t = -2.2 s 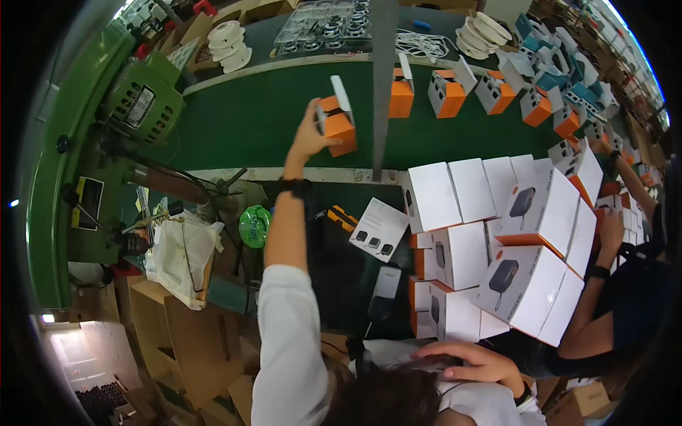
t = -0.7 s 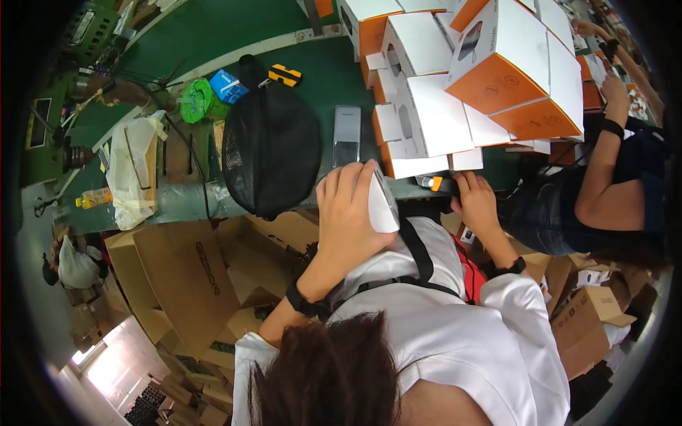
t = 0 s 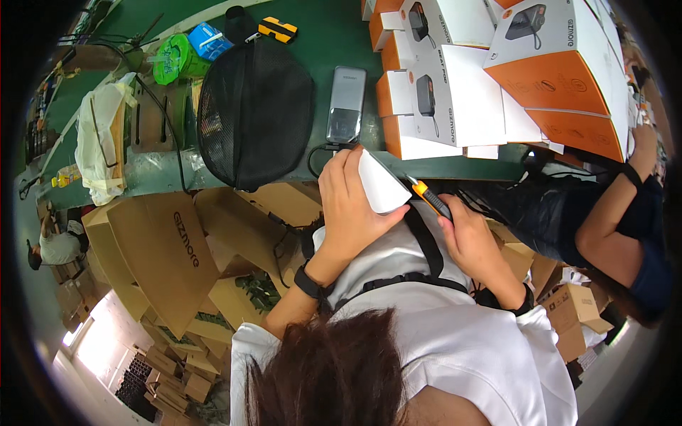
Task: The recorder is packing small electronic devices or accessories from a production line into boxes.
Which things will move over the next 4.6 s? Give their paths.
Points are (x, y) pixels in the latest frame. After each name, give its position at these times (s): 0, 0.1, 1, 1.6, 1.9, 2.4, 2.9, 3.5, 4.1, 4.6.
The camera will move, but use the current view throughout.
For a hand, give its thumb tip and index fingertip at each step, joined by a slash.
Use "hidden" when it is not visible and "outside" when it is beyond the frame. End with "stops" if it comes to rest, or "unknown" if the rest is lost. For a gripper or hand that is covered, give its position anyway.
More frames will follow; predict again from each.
orange and white product box: (378, 183) (379, 184) (373, 179) (368, 183) (375, 175) (379, 169) (384, 164) (388, 164) (383, 177) (352, 232)
yellow and black utility knife: (430, 198) (423, 198) (453, 202) (459, 197) (471, 201) (260, 184) (152, 169) stops
left hand: (403, 206)/(364, 151) (400, 205)/(364, 149) (395, 200)/(360, 149) (387, 219)/(371, 151) (392, 218)/(341, 139) (266, 234)/(265, 212) (152, 181)/(157, 186) (249, 228)/(223, 249) (388, 214)/(369, 153) (300, 280)/(368, 140)
right hand: (440, 219)/(442, 197) (434, 217)/(436, 198) (461, 222)/(463, 203) (470, 208)/(468, 190) (466, 230)/(452, 182) (259, 213)/(234, 164) (382, 203)/(359, 175) (411, 202)/(402, 174) (400, 182)/(402, 170) (417, 249)/(389, 192)

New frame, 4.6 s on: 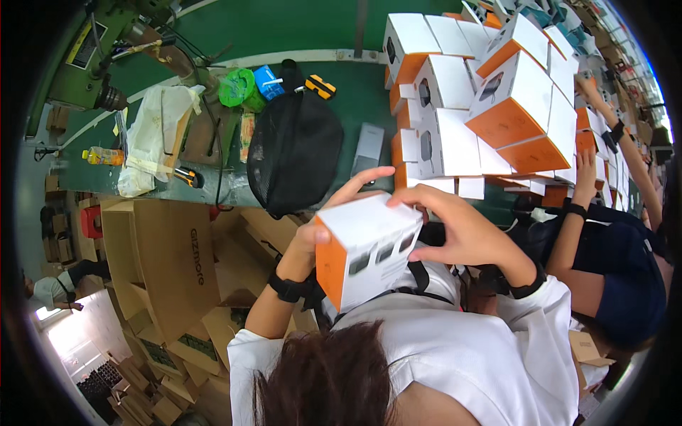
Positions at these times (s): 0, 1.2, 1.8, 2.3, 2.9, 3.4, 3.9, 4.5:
orange and white product box: (364, 248) (350, 257) (319, 20) outside stops
orange and white product box: hidden hidden (550, 57) (571, 50) (567, 7) outside outside (516, 4)
orange and white product box: (559, 45) (559, 45) (559, 45) (559, 45) (559, 45) (559, 45) (559, 45) (563, 73)
left hand: (335, 243)/(385, 170) (344, 231)/(358, 169) (305, 30)/(287, 23) (270, 0)/outside (544, 57)/outside (521, 14)/outside outside (423, 3)/outside
right hand: (417, 248)/(399, 198) (516, 164)/(475, 92) (574, 86)/(571, 45) (582, 64)/(589, 36) unknown

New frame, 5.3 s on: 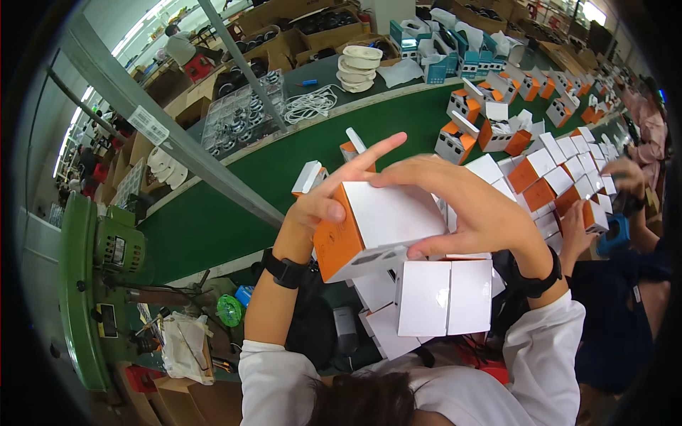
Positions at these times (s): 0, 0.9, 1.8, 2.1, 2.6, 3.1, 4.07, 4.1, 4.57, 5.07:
orange and white product box: (378, 229) (407, 193) (298, 155) (306, 167) (346, 159) stops
orange and white product box: (423, 224) (423, 224) (463, 224) (458, 219) (458, 181) (438, 196) (344, 126) (344, 115) (302, 141) (296, 183)
left hand: (345, 219)/(397, 138) (409, 218)/(403, 136) (315, 155)/(280, 158) (314, 169)/(303, 170) (451, 233)/(438, 134) (436, 233)/(430, 158) (356, 116)/(327, 88) (359, 107)/(331, 84) (308, 130)/(280, 149) (298, 166)/(294, 167)
right hand: (415, 248)/(388, 179) (429, 190)/(418, 127) (458, 262)/(457, 214) (447, 251)/(462, 202) (459, 210)/(470, 130) (446, 208)/(456, 144) (525, 258)/(530, 225) (526, 261)/(530, 227) (532, 268)/(537, 239) (479, 339)/(474, 276)

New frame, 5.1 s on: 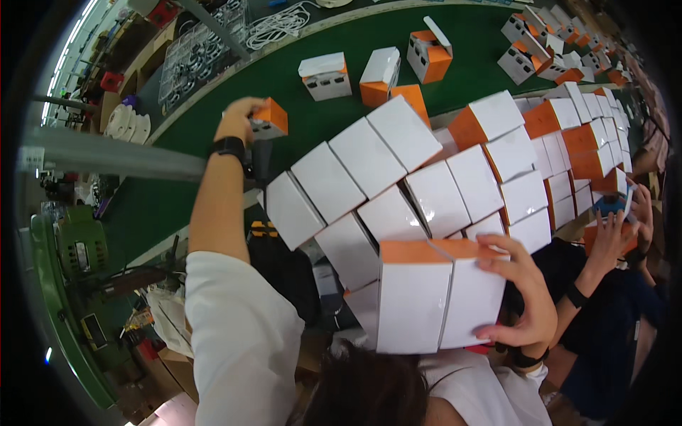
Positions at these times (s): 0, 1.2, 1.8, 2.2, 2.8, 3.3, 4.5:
orange and white product box: (266, 119) (391, 70) stops
orange and white product box: (474, 295) (442, 135) (429, 99) (416, 92) (258, 78) (288, 108) (329, 81)
orange and white product box: (412, 298) (412, 298) (412, 298) (412, 298) (412, 298) (423, 264) (449, 140)
left hand: (267, 99)/(264, 101) (514, 282)/(517, 29) (464, 176)/(472, 18) (402, 154)/(401, 6) (264, 68)/(226, 79) (287, 117)/(269, 116) (423, 206)/(395, 55)
right hand: (473, 345)/(480, 271) (513, 288)/(582, 109) (493, 127)/(486, 43) (515, 88)/(497, 41) (436, 312)/(394, 285) (445, 278)/(433, 216) (538, 115)/(503, 84)

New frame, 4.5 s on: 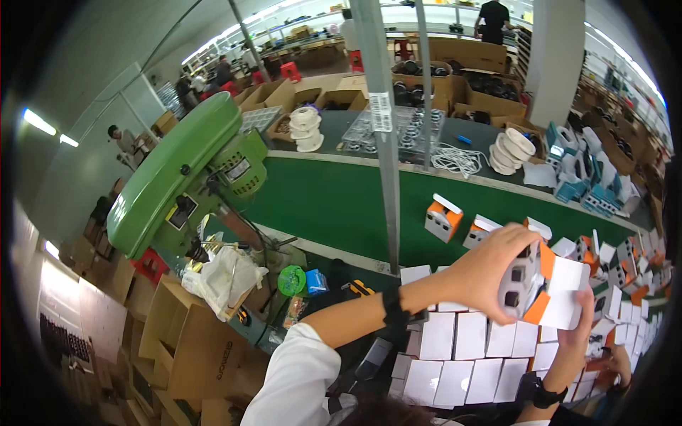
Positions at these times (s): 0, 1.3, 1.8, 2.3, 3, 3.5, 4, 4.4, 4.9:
orange and white product box: (538, 282) (470, 217) stops
orange and white product box: (416, 279) (416, 279) (416, 283) (471, 343) (532, 300) (529, 295) (534, 261) (483, 180) (418, 210)
left hand: (509, 311)/(541, 235) (457, 189)/(441, 193) (401, 308)/(411, 254) (471, 315)/(487, 252) (492, 320)/(517, 265) (488, 315)/(520, 257) (496, 291)/(530, 215) (479, 191)/(469, 146) (422, 217)/(398, 196)
right hand: (580, 291)/(571, 270) (508, 339)/(532, 295) (504, 350)/(531, 303) (452, 369)/(478, 296) (525, 300)/(542, 272) (530, 309)/(534, 271) (561, 272)/(566, 253) (559, 247)/(562, 210) (526, 322)/(533, 286)

